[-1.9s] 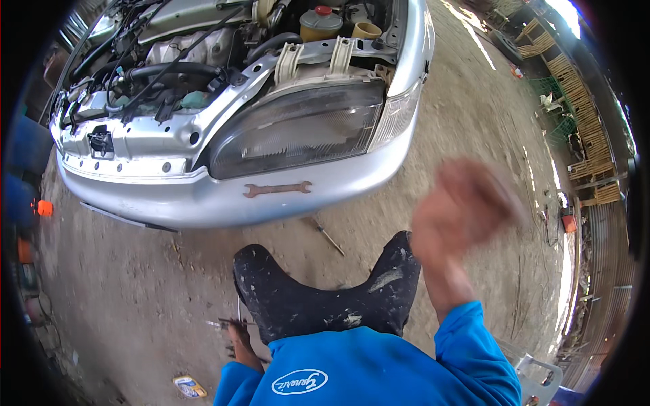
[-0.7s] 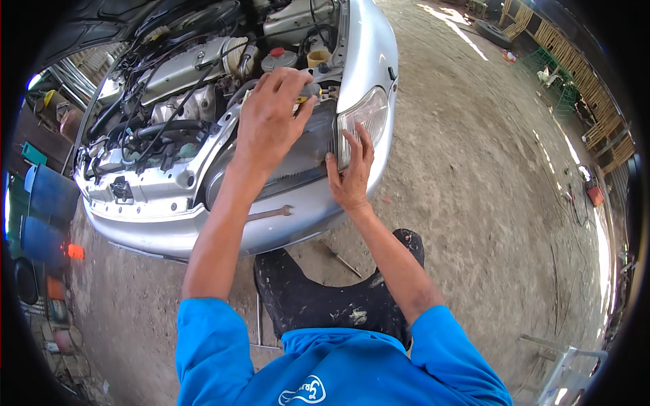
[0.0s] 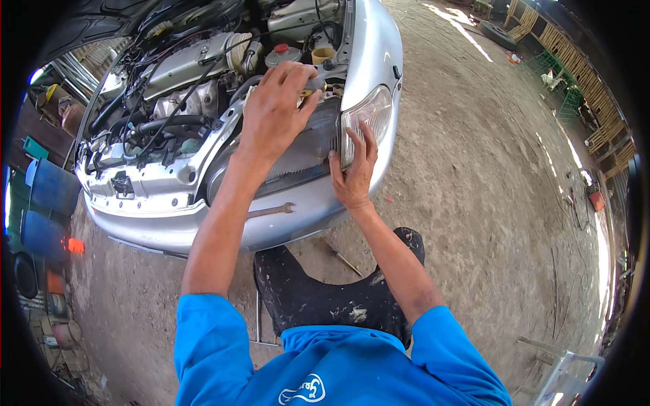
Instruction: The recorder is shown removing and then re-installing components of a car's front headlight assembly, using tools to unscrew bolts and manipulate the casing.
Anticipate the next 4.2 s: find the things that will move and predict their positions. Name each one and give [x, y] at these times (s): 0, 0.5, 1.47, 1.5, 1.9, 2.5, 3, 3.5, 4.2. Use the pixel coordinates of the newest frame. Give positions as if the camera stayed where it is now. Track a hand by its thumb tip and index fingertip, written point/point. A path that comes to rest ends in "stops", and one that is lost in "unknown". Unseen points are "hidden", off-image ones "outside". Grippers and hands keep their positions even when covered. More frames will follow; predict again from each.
left hand: [315, 93]/[312, 74] [321, 127]/[328, 113] [353, 100]/[358, 80] [352, 100]/[359, 77] [376, 110]/[372, 45] [364, 91]/[354, 35] [342, 92]/[354, 49] [339, 67]/[326, 54] [345, 69]/[347, 56]

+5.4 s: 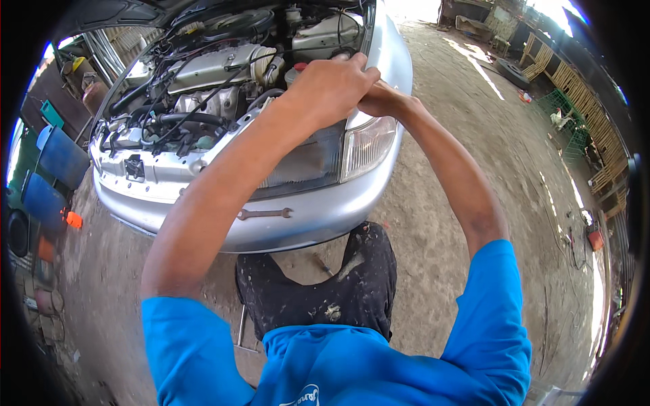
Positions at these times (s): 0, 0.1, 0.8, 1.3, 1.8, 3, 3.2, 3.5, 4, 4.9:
black and yellow screwdriver: hidden hidden hidden hidden hidden [305, 102] [308, 77] [256, 277] [303, 342] [303, 342]
left hand: [376, 93]/[365, 73] [364, 97]/[353, 79] [359, 92]/[346, 77] [357, 99]/[353, 77] [367, 96]/[357, 73] [317, 100]/[298, 102] [312, 78]/[290, 80] [243, 277]/[248, 272] [279, 343]/[275, 336] [300, 344]/[296, 338]
right hand: [353, 99]/[344, 97] [354, 99]/[346, 98] [354, 99]/[345, 97] [352, 101]/[345, 100] [348, 100]/[338, 98] [344, 102]/[337, 99] [347, 99]/[341, 94] [334, 146]/[329, 145] [445, 134]/[440, 131] [372, 155]/[366, 156]

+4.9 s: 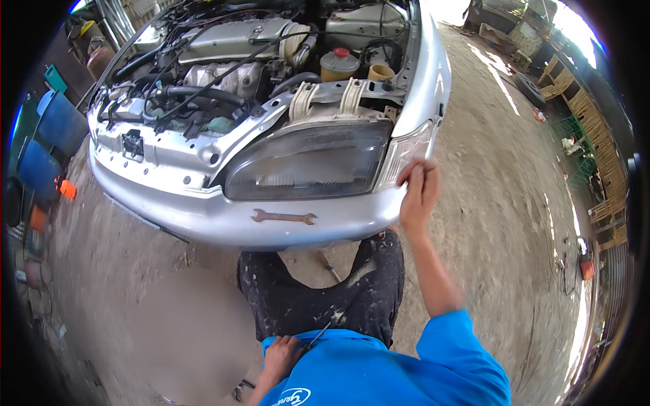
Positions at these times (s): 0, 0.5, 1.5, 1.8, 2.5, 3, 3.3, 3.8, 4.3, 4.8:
clear corner light housing: [405, 154] [405, 154] [405, 154] [405, 154] [406, 157] [418, 199] [404, 213] [402, 215] [396, 213] [401, 211]
left hand: [302, 348]/[298, 341] [264, 286]/[262, 282] [252, 181]/[234, 168] [243, 188]/[229, 173] [386, 187]/[382, 174] [413, 237]/[404, 217] [400, 263]/[390, 239] [389, 255]/[379, 237] [381, 250]/[373, 234] [370, 273]/[370, 265]
right hand: [415, 169]/[408, 168] [379, 109]/[378, 107] [367, 107]/[366, 108] [386, 120]/[384, 117] [441, 131]/[436, 130] [457, 176]/[451, 176] [447, 194]/[442, 193] [455, 189]/[450, 183] [452, 225]/[447, 217] [376, 265]/[372, 262]

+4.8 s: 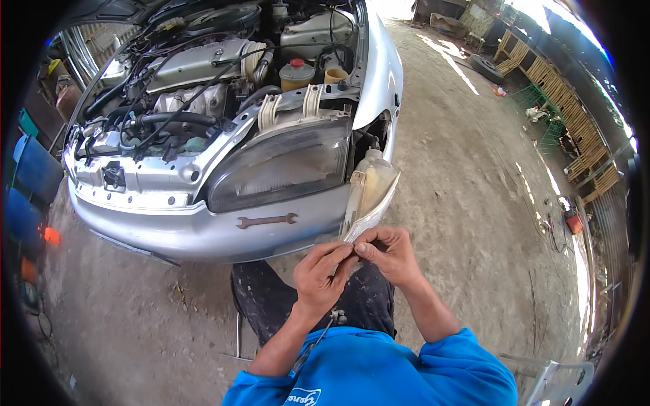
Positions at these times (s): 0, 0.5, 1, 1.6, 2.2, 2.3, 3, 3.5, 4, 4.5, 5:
black and yellow screwdriver: [307, 353] [307, 353] [307, 353] [303, 356] [287, 306] [294, 297] [320, 282] [325, 180] [293, 201] [281, 153] [304, 124]
small dark screw: hidden hidden hidden hidden [351, 227] [358, 218] [361, 209] [352, 135] [356, 115] hidden hidden
left hand: [353, 255]/[350, 246] [305, 303]/[302, 295] [299, 372]/[296, 364] [297, 369]/[296, 372] [272, 338]/[256, 323] [281, 327]/[265, 310] [307, 301]/[298, 265] [325, 185]/[342, 135] [339, 149]/[349, 116] [330, 122]/[338, 108] [331, 116]/[328, 128]
right hand: [357, 247]/[353, 245] [365, 248]/[364, 247] [320, 290]/[317, 291] [335, 273]/[326, 275] [360, 223]/[348, 223] [369, 212]/[356, 212] [371, 201]/[357, 202] [362, 138]/[349, 138] [362, 117]/[352, 119] [346, 128]/[336, 119] [366, 176]/[355, 152]

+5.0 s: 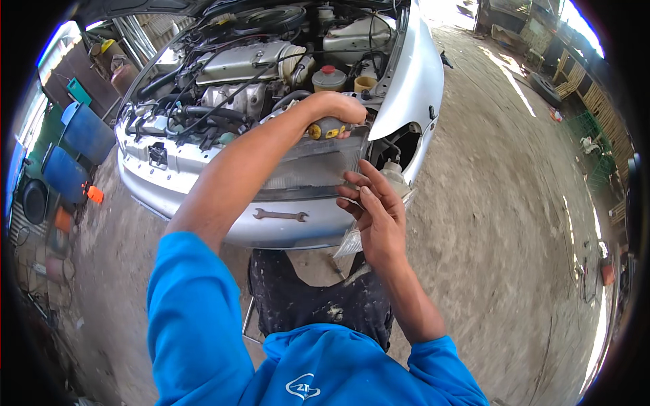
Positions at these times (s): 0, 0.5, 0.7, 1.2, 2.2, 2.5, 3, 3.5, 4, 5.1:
black and yellow screwdriver: [329, 129] [342, 116] [326, 118] [367, 93] hidden hidden hidden [367, 111] [371, 105] [359, 98]
left hand: [355, 124]/[352, 135] [362, 120]/[356, 123] [350, 123]/[346, 122] [381, 92]/[345, 88] [381, 107]/[383, 89] [375, 109]/[390, 95] [363, 106]/[357, 91] [375, 114]/[368, 98] [374, 107]/[369, 89] [350, 111]/[373, 88]
right hand: [365, 189]/[361, 163] [357, 155]/[360, 121] [344, 135]/[339, 104] [350, 114]/[361, 95] [410, 129]/[410, 123] [410, 143]/[407, 140] [399, 139]/[397, 139] [396, 143]/[396, 144] [398, 147]/[397, 148] [404, 145]/[405, 145]

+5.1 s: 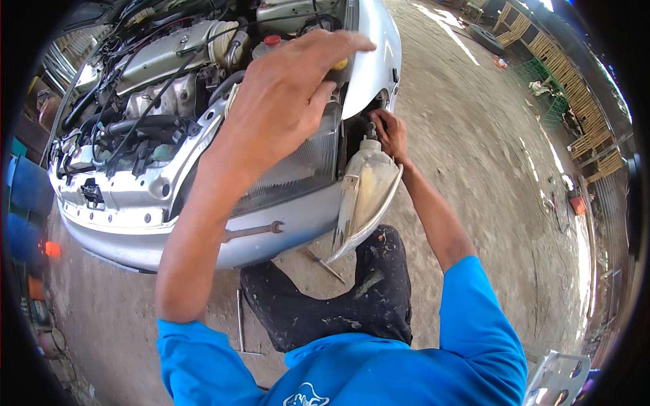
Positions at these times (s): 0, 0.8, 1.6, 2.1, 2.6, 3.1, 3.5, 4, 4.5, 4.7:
black and yellow screwdriver: [338, 67] [330, 74] [362, 53] [212, 306] [276, 344] hidden hidden hidden hidden hidden
clear corner light housing: [366, 199] [366, 199] [366, 199] [366, 199] [366, 199] [366, 199] [355, 196] [352, 207] [370, 205] [369, 210]
left hand: [333, 86]/[368, 52] [329, 84]/[354, 51] [368, 86]/[393, 52] [185, 346]/[157, 337] [269, 352]/[272, 352] [372, 250]/[319, 219] [346, 233]/[316, 220] [331, 242]/[301, 235] [362, 242]/[331, 232] [364, 255]/[335, 244]
right hand: [372, 116]/[372, 116] [370, 117]/[369, 117] [368, 120]/[365, 118] [375, 125]/[368, 114] [376, 144]/[361, 128] [367, 147]/[354, 124] [375, 125]/[367, 119] [368, 135]/[355, 123] [362, 133]/[353, 132] [368, 122]/[359, 122]

